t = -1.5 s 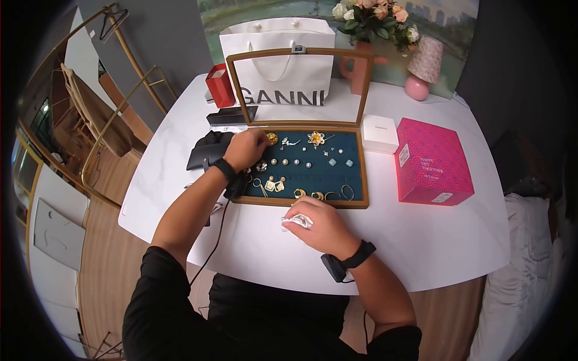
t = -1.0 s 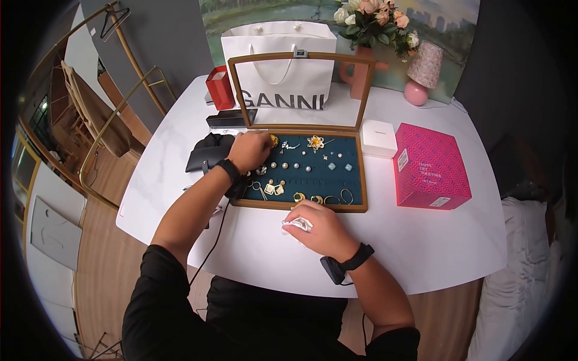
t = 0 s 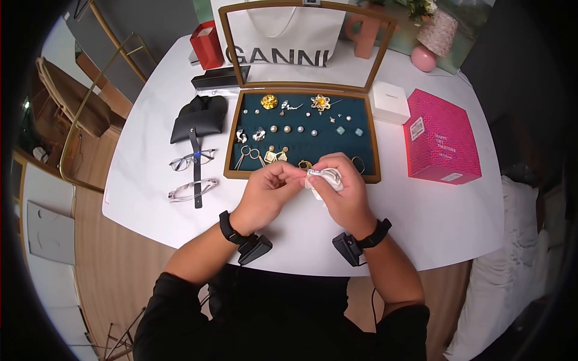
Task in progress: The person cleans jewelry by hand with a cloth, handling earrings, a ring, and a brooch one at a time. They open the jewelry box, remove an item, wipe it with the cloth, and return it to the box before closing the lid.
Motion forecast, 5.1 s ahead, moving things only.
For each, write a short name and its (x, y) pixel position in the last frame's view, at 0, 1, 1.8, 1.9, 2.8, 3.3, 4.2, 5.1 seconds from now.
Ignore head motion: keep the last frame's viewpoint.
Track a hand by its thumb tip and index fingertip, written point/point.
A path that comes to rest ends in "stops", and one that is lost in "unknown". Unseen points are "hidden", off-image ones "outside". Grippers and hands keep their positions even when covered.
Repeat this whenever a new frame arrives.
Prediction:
small gold stud earring: (306, 173) (307, 180) (309, 179) (311, 178) (312, 177) (310, 177) (276, 129) hidden
left hand: (302, 182)/(305, 177) (305, 188)/(303, 179) (304, 185)/(306, 180) (305, 185)/(308, 179) (304, 187)/(312, 174) (307, 186)/(310, 172) (271, 127)/(273, 127) (269, 103)/(268, 101)
right hand: (313, 179)/(317, 170) (311, 182)/(314, 173) (312, 182)/(314, 170) (314, 181)/(315, 168) (316, 179)/(318, 165) (317, 178)/(322, 167) (310, 184)/(314, 173) (308, 191)/(314, 179)

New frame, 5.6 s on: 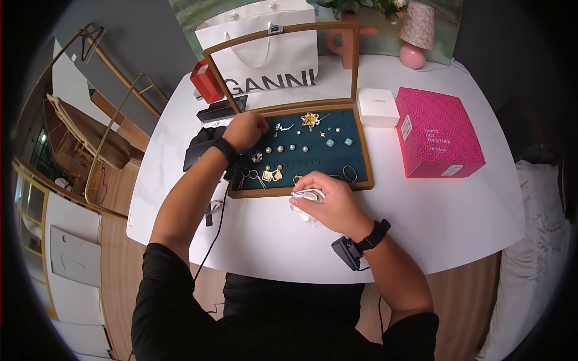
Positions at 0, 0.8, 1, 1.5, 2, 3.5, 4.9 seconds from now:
left hand: (261, 131)/(265, 128) (259, 128)/(262, 130) (257, 131)/(262, 131) (256, 132)/(263, 132) (256, 131)/(260, 133) (291, 196)/(294, 188) (293, 202)/(292, 189)
right hand: (294, 203)/(298, 192) (293, 203)/(297, 193) (293, 203)/(297, 193) (294, 204)/(297, 194) (293, 206)/(296, 196) (300, 192)/(302, 180) (300, 193)/(301, 182)

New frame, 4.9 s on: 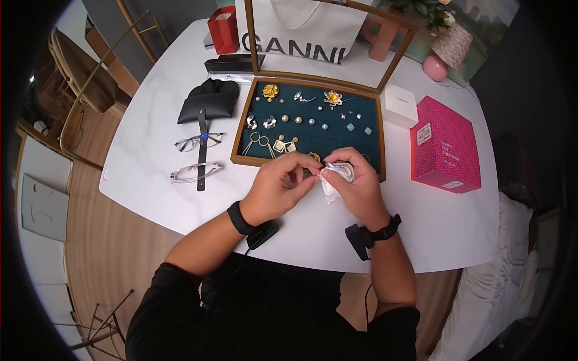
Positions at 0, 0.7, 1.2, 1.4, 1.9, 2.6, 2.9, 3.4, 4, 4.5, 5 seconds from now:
white cleaning cloth: (335, 179) (336, 178) (326, 188) (328, 187) (326, 192) (325, 192) (324, 191) (322, 192) (321, 193) (329, 184) (336, 171)
small gold stud earring: (319, 174) (320, 167) (288, 102) hidden hidden hidden hidden hidden hidden hidden hidden
small crystal stud earring: (320, 108) (320, 108) (320, 108) (320, 108) (320, 108) (320, 108) (320, 108) (320, 108) (324, 105) (327, 101) (320, 164)
left hand: (312, 182)/(316, 168) (311, 174)/(317, 164) (284, 104)/(286, 99) (286, 96)/(286, 92) (295, 97)/(297, 97) (298, 102)/(301, 101) (295, 102)/(301, 101) (296, 106)/(299, 101) (322, 110)/(320, 105) (322, 103)/(323, 99) (315, 168)/(321, 159)
right hand: (324, 174)/(327, 162) (323, 175)/(327, 163) (314, 186)/(317, 176) (315, 187)/(317, 176) (314, 192)/(316, 180) (314, 194)/(315, 179) (313, 194)/(315, 180) (312, 197)/(313, 183) (311, 197)/(312, 184) (320, 180)/(324, 167) (328, 170)/(343, 153)

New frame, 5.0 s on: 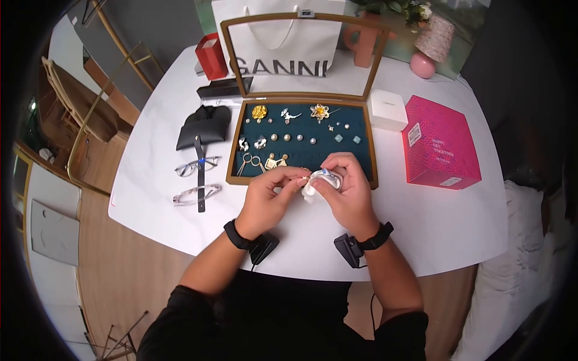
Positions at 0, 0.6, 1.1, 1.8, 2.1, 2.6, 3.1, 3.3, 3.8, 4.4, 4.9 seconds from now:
white cleaning cloth: (321, 183) (320, 184) (317, 188) (319, 186) (319, 189) (320, 188) (316, 193) stops
small crystal stud earring: (307, 178) (310, 185) (308, 184) (307, 185) (309, 189) (307, 192) (306, 128) (305, 111) hidden hidden hidden
left hand: (302, 183)/(306, 173) (303, 190)/(306, 182) (305, 189)/(306, 180) (302, 189)/(297, 183) (309, 197)/(302, 186) (311, 199)/(304, 185) (298, 131)/(300, 125) (300, 115)/(301, 110) (302, 120)/(304, 117) (308, 128)/(309, 116) (319, 118)/(314, 117)
right hand: (313, 183)/(326, 166) (315, 184)/(326, 161) (314, 188)/(323, 163) (316, 187)/(325, 162) (314, 191)/(320, 166) (312, 190)/(317, 167) (307, 197)/(310, 176) (305, 199)/(309, 178) (305, 200)/(309, 180) stops

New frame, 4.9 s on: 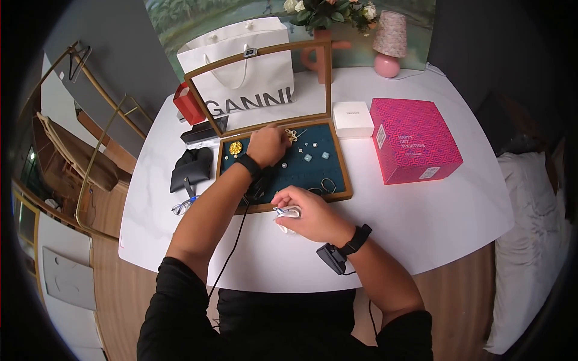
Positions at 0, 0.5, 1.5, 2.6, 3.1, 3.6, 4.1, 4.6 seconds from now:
white cleaning cloth: (288, 216) (288, 216) (288, 215) (288, 206) (292, 208) (295, 206) (292, 212) (294, 211)
small stud earring: hidden hidden (291, 146) (279, 204) (281, 208) stops
left hand: (287, 143)/(284, 143) (286, 141)/(282, 140) (288, 150)/(286, 145) (275, 202)/(280, 203) (278, 205)/(279, 208) (272, 202)/(278, 206) stops

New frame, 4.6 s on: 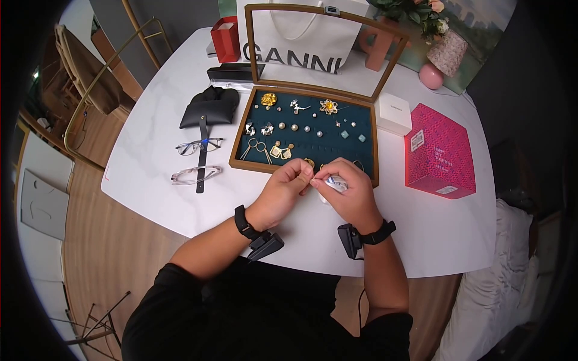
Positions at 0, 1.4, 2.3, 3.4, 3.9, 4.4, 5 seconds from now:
white cleaning cloth: (332, 187) (334, 196) stops
small stud earring: (312, 179) (327, 112) hidden hidden hidden hidden hidden
left hand: (310, 169)/(314, 176) (325, 114)/(324, 112) (323, 113)/(323, 114) (319, 117)/(322, 117) (322, 119)/(325, 117) (325, 113)/(326, 113) (323, 112)/(324, 113)

